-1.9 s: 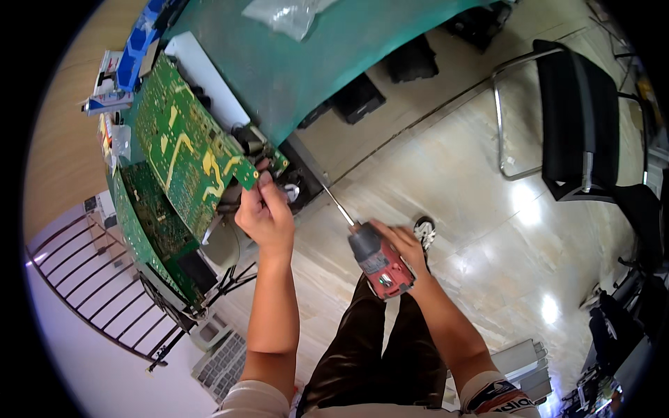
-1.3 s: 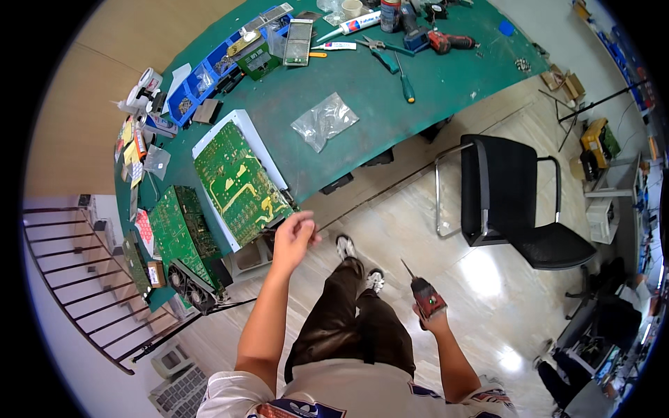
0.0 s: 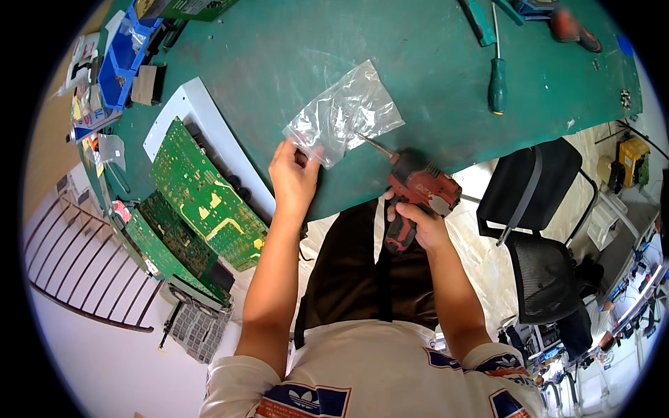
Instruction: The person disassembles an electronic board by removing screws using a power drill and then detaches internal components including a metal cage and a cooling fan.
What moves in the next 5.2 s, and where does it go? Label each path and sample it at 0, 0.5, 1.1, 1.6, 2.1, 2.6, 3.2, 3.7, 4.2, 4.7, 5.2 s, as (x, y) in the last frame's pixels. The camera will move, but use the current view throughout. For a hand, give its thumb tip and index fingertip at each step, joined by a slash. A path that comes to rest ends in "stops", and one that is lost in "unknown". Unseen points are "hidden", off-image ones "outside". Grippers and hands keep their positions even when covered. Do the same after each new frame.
red and black cordless drill: (422, 188) (419, 184) (421, 185) (415, 181) (414, 181) (420, 210) (392, 265) (394, 299) (401, 316) (383, 268) (357, 239)
small silver screw: hidden hidden hidden hidden hidden (274, 165) (281, 191) (312, 255) (366, 287) (344, 240) (309, 213)
left hand: (321, 149)/(308, 142) (317, 140)/(317, 127) (334, 136)/(331, 113) (336, 133)/(337, 116) (323, 130)/(320, 121) (270, 170)/(266, 164) (266, 192)/(273, 178) (301, 252)/(307, 250) (357, 284)/(365, 279) (336, 246)/(350, 234) (295, 263)/(291, 260)
right hand: (401, 205)/(401, 181) (396, 197)/(394, 173) (397, 197)/(396, 173) (389, 194)/(389, 168) (388, 194)/(389, 168) (385, 227)/(385, 193) (349, 263)/(357, 223) (363, 286)/(370, 265) (392, 298)/(397, 294) (366, 260)/(374, 245) (344, 240)/(342, 229)

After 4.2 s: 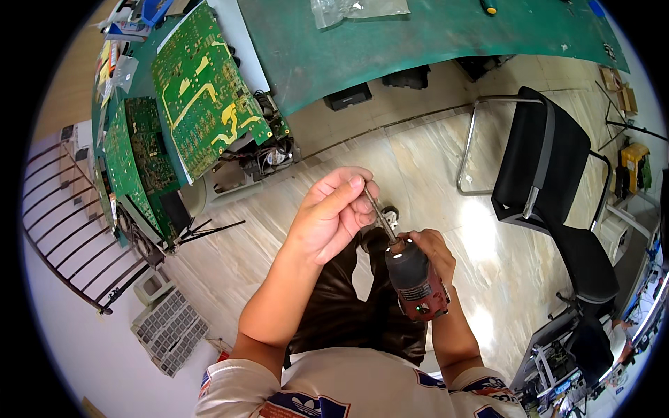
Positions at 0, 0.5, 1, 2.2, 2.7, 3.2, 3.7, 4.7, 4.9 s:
red and black cordless drill: (416, 280) (386, 226) (354, 180) (328, 176) (325, 168) (319, 174) (321, 170) (313, 177) (314, 179)
small silver screw: (364, 186) (337, 151) (298, 113) hidden hidden hidden hidden hidden hidden
left hand: (350, 177)/(363, 173) (326, 155)/(346, 146) (266, 170)/(260, 160) (263, 94)/(252, 98) (260, 94)/(253, 92) (264, 97)/(259, 89) (260, 100)/(264, 89) (266, 105)/(257, 104) (266, 104)/(257, 103)
right hand: (401, 253)/(411, 233) (364, 217)/(376, 189) (337, 182)/(336, 159) (313, 191)/(325, 153) (310, 188)/(319, 147) (309, 187)/(320, 150) (308, 183)/(320, 150) (324, 183)/(322, 151) (324, 184)/(322, 152)

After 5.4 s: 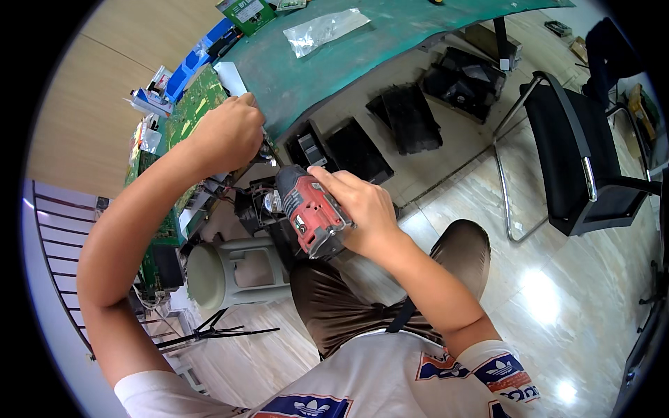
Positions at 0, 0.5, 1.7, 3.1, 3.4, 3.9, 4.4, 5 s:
red and black cordless drill: (310, 210) (313, 212) (460, 249) (446, 231) (444, 232) (442, 231) (440, 233) (434, 237)
clear plastic bag of screws: (326, 30) (326, 30) (326, 30) (348, 19) (346, 19) (343, 19) (342, 18) (337, 19)
left hand: (252, 131)/(247, 129) (250, 133)/(248, 130) (260, 73)/(280, 57) (314, 37)/(332, 24) (314, 42)/(331, 33) (317, 37)/(338, 16) (313, 40)/(322, 31) (317, 32)/(316, 31)
right hand: (325, 215)/(315, 170) (330, 217)/(315, 169) (431, 264)/(436, 231) (429, 245)/(431, 229) (428, 245)/(430, 229) (425, 245)/(427, 229) (422, 247)/(425, 234) (418, 253)/(419, 241)

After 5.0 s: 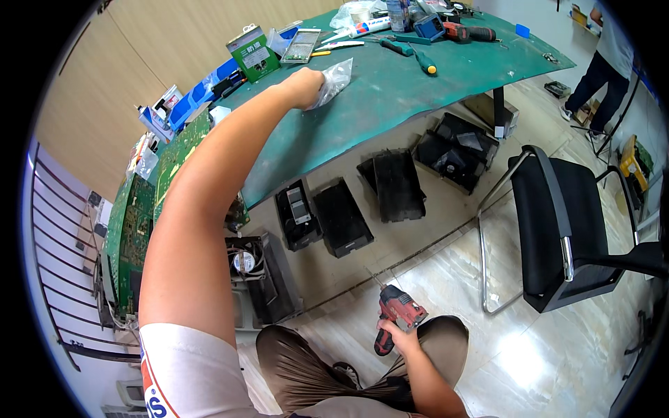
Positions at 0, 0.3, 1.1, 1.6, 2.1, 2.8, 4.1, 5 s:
red and black cordless drill: (400, 309) (398, 306) (393, 372) (360, 376) (344, 370) (344, 323) (294, 288) (296, 275)
small silver screw: hidden hidden (242, 284) (258, 285) (258, 284) (267, 228) hidden hidden
left hand: (312, 92)/(312, 91) (311, 88)/(314, 90) (223, 277)/(241, 269) (243, 275)/(258, 274) (244, 274)/(259, 275) (222, 251)/(224, 243) (239, 221)/(237, 211) (242, 220)/(235, 210)
right hand: (381, 323)/(385, 312) (379, 320)/(383, 307) (345, 361)/(345, 330) (345, 349)/(340, 327) (343, 348)/(331, 325) (318, 327)/(325, 287) (279, 307)/(277, 271) (277, 291)/(279, 271)

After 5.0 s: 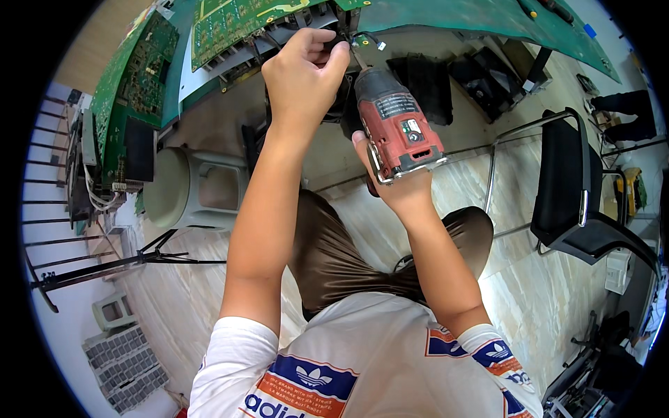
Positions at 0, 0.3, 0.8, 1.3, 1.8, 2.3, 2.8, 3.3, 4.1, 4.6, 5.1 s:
red and black cordless drill: (397, 125) (399, 126) (400, 125) (399, 130) (416, 177) (417, 180) (398, 186) (396, 171) (390, 138) (386, 136) (384, 131)
left hand: (346, 46)/(329, 37) (339, 41)/(329, 31) (326, 40)/(319, 25) (337, 47)/(330, 36) (313, 43)/(352, 54) (317, 40)/(340, 47) (327, 44)/(340, 54) (318, 38)/(344, 56) (312, 9)/outside (312, 5)/outside (312, 3)/outside
right hand: (364, 142)/(372, 117) (361, 134)/(366, 124) (359, 134)/(363, 127) (355, 143)/(376, 117) (364, 182)/(370, 161) (371, 189)/(386, 150) (393, 177)/(406, 123) (383, 167)/(396, 125) (364, 153)/(389, 106) (362, 148)/(386, 104) (360, 144)/(384, 100)

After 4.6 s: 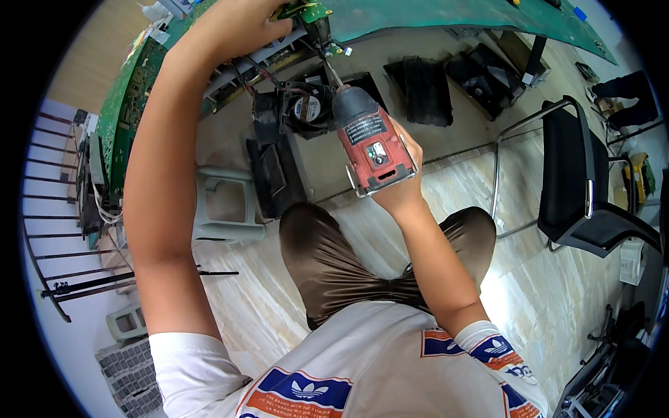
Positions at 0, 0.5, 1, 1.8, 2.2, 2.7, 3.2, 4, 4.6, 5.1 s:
red and black cordless drill: (371, 141) (368, 136) (363, 135) (375, 127) (376, 126) (373, 125) (372, 126) (376, 117) (372, 119) (369, 128)
left hand: (283, 23)/outside (283, 21)/outside (283, 19)/outside (283, 17)/outside (286, 18)/outside (287, 20)/outside (287, 20)/(311, 0) (329, 61)/(307, 31) (313, 48)/(309, 43) (313, 53)/(310, 45)
right hand: (349, 154)/(368, 109) (346, 150)/(365, 106) (341, 153)/(361, 105) (343, 145)/(355, 113) (345, 149)/(361, 103) (351, 146)/(361, 102) (351, 145)/(366, 102) (353, 135)/(364, 95) (354, 135)/(367, 94) (360, 141)/(371, 92)

